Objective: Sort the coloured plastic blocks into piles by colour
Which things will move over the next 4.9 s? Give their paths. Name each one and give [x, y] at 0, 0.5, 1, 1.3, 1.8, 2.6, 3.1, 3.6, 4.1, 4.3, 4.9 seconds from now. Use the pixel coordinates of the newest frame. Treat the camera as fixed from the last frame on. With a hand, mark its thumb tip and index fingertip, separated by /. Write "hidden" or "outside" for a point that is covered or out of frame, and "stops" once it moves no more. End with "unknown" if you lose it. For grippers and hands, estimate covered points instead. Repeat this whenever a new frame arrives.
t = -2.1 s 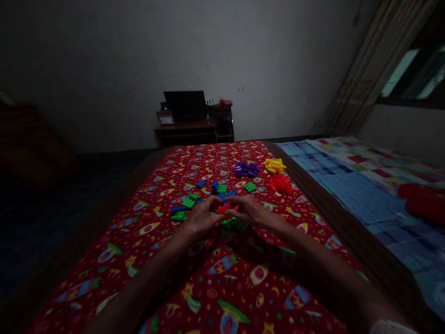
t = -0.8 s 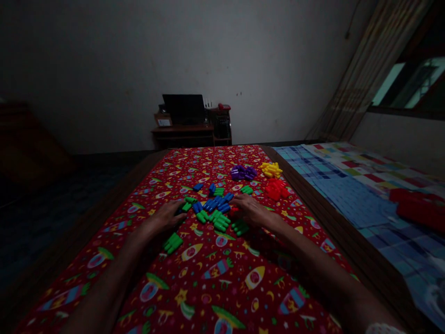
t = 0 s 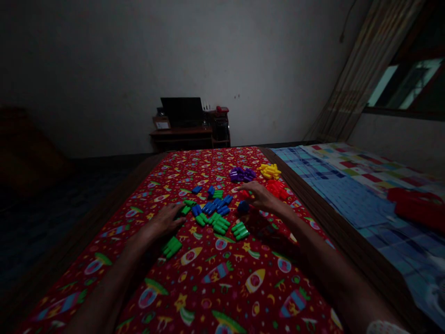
red plastic block: [245, 194] [264, 189] hidden hidden hidden hidden hidden hidden hidden hidden hidden
green plastic block: [185, 210] [185, 210] [185, 210] [185, 210] [181, 209] [178, 212] [180, 213] [178, 211] [197, 202] [207, 198] [244, 190]
blue plastic block: [197, 190] [197, 190] [197, 190] [197, 190] [197, 190] [190, 198] [186, 203] stops
left hand: [183, 218]/[185, 206] [183, 219]/[185, 208] [191, 211]/[192, 200] [225, 227]/[229, 208] [173, 203]/[178, 196] [172, 201]/[180, 197] [173, 203]/[182, 203] [184, 211]/[185, 199] [200, 201]/[198, 194] [202, 200]/[202, 194] [190, 206]/[193, 203]
right hand: [247, 201]/[238, 194] [269, 189]/[257, 190] [233, 212]/[230, 199] [222, 218]/[219, 201] [205, 197]/[202, 193] [181, 206]/[180, 208] [193, 216]/[194, 217] [228, 194]/[231, 197] [209, 201]/[211, 207] [210, 202]/[210, 205] [241, 183]/[241, 187]

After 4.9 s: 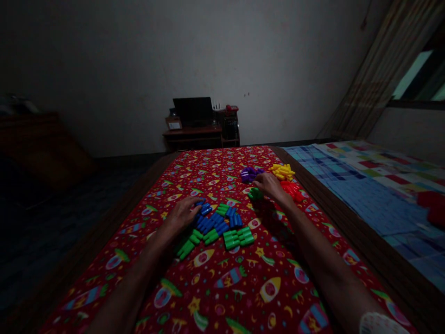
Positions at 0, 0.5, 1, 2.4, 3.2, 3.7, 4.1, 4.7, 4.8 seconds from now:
green plastic block: [222, 210] [224, 208] [253, 187] hidden hidden hidden hidden hidden hidden
green plastic block: hidden [183, 227] [183, 227] [183, 227] [185, 213] [203, 203] [246, 193] hidden hidden
green plastic block: [185, 249] [185, 249] [185, 249] [185, 249] [185, 249] [185, 249] [185, 249] [182, 231] [196, 220]
left hand: [202, 206]/[204, 203] [183, 220]/[186, 214] [195, 205]/[195, 200] [185, 223]/[190, 215] [191, 216]/[193, 214] [210, 207]/[210, 199] [198, 221]/[200, 218] [190, 237]/[188, 219] [198, 228]/[194, 205]
right hand: [253, 183]/[253, 187] [228, 211]/[220, 206] [258, 183]/[256, 187] [206, 235]/[203, 231] [254, 191]/[252, 188] [217, 205]/[218, 207] [250, 193]/[248, 191] [227, 198]/[228, 201] [210, 215]/[207, 209]

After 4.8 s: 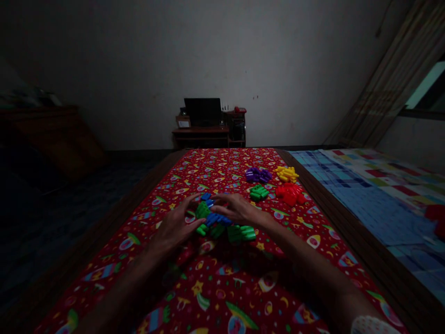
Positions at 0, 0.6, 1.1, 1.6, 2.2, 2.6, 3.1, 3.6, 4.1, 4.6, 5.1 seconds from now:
green plastic block: [202, 211] [266, 201] hidden hidden hidden hidden hidden hidden hidden hidden hidden
green plastic block: [202, 229] [203, 229] [225, 217] [264, 199] hidden hidden hidden hidden hidden hidden hidden
green plastic block: [235, 234] [235, 234] [235, 234] [235, 234] [232, 222] [233, 220] [236, 213] [257, 195] hidden hidden hidden
green plastic block: [248, 233] [248, 233] [248, 233] [248, 233] [244, 229] [263, 192] hidden hidden hidden hidden hidden
left hand: [203, 219]/[201, 198] [201, 234]/[202, 229] [224, 220]/[225, 218] [226, 240]/[230, 234] [226, 226]/[226, 228] [227, 224]/[228, 223] [229, 217]/[232, 213] [225, 217]/[231, 216] [201, 193]/[203, 187] [233, 209]/[237, 206] [209, 241]/[215, 222]
right hand: [215, 207]/[213, 202] [265, 204]/[260, 200] [240, 212]/[236, 210] [268, 197]/[270, 200] [249, 237]/[244, 227] [263, 194]/[260, 185] [240, 213]/[237, 213] [257, 198]/[257, 196] [229, 221]/[231, 203] [233, 206]/[228, 201] [228, 251]/[222, 237]

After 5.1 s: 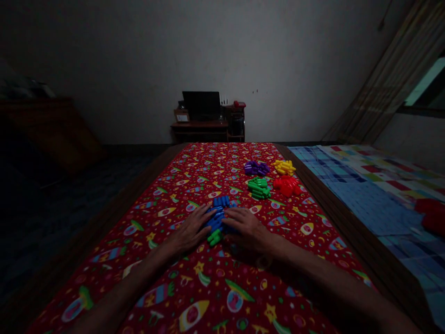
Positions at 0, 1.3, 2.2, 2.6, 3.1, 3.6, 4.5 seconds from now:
blue plastic block: hidden [230, 223] [286, 208] [288, 208] hidden hidden hidden
blue plastic block: hidden hidden [241, 210] [238, 209] [273, 205] [276, 208] hidden
blue plastic block: hidden hidden [231, 211] [229, 211] [243, 214] [260, 218] hidden
right hand: [227, 237]/[221, 224] [229, 231]/[226, 221] [288, 201]/[282, 200] [238, 226]/[231, 214] [278, 212]/[275, 208] [277, 213]/[271, 204] [274, 222]/[267, 219]

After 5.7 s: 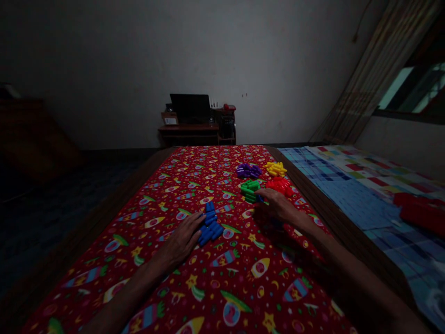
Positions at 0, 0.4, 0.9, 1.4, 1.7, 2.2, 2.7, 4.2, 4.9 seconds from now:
blue plastic block: [260, 199] [271, 208] hidden hidden hidden hidden hidden hidden hidden
blue plastic block: [210, 207] [213, 207] [239, 210] [284, 210] hidden hidden hidden hidden hidden
blue plastic block: hidden hidden hidden [217, 237] [217, 237] [224, 239] [275, 211] hidden hidden
blue plastic block: hidden hidden hidden [214, 217] [214, 217] [214, 217] [214, 217] [253, 217] hidden
blue plastic block: hidden hidden [197, 218] [197, 218] [197, 218] [197, 218] [197, 218] [197, 218] [241, 226]
left hand: [200, 232]/[206, 217] [210, 207]/[212, 201] [235, 213]/[236, 201] [207, 236]/[212, 226] [210, 242]/[215, 230] [218, 242]/[221, 233] [219, 240]/[222, 227] [227, 225]/[228, 215] [239, 230]/[239, 212]
right hand: [259, 204]/[252, 195] [273, 203]/[270, 205] [240, 219]/[232, 205] [295, 216]/[284, 205] [284, 210]/[276, 207] [232, 248]/[224, 234] [278, 218]/[272, 208] [259, 220]/[253, 217] [254, 233]/[245, 222]

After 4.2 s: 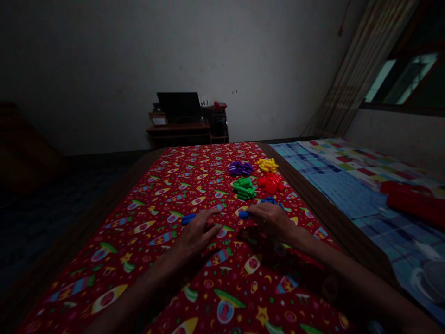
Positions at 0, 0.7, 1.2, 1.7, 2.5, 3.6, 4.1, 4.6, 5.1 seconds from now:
blue plastic block: [188, 219] [233, 224] [277, 207] hidden hidden hidden hidden hidden hidden
left hand: [219, 224]/[220, 214] [231, 228]/[231, 210] [220, 226]/[225, 223] [189, 211]/[194, 207] [145, 208]/[147, 203] stops
right hand: [251, 217]/[245, 215] [245, 231]/[236, 220] [276, 203]/[273, 200] [292, 173]/[289, 182] stops

